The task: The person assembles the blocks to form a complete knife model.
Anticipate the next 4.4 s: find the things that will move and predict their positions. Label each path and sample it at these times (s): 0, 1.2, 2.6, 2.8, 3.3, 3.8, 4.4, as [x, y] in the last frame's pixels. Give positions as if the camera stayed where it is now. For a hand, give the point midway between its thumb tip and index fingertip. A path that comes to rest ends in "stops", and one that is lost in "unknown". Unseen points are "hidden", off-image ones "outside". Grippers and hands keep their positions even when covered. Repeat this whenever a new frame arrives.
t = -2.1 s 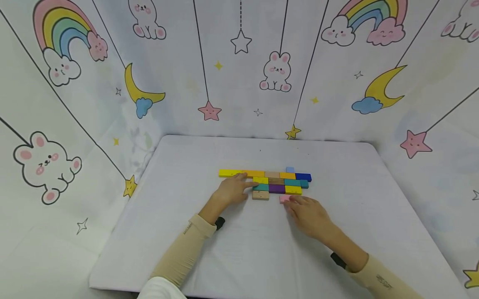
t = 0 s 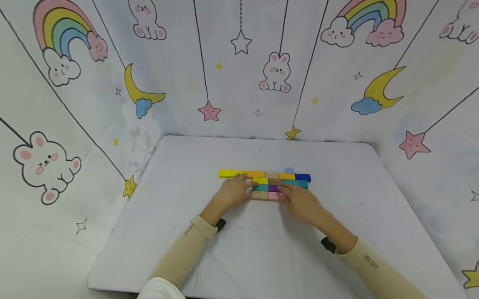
small light blue block: [290, 170] [289, 169] [299, 170] [300, 171] [302, 172] [307, 172] [314, 172]
right hand: [282, 193] [293, 173] [303, 176] unknown

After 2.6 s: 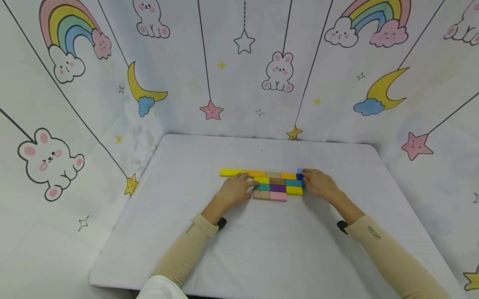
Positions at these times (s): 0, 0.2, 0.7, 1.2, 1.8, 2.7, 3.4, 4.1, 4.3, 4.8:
small light blue block: [301, 170] [302, 171] [304, 172] [309, 172] [316, 172] [318, 185] [315, 191] [309, 195] [307, 196] [305, 197]

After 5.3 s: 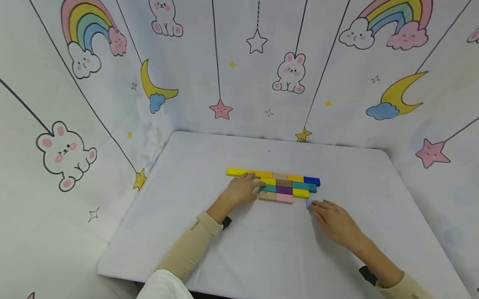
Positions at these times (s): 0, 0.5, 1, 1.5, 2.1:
small light blue block: [310, 203] [302, 202] [298, 200] stops
right hand: [315, 211] [308, 210] [302, 209] [299, 208] [296, 204]

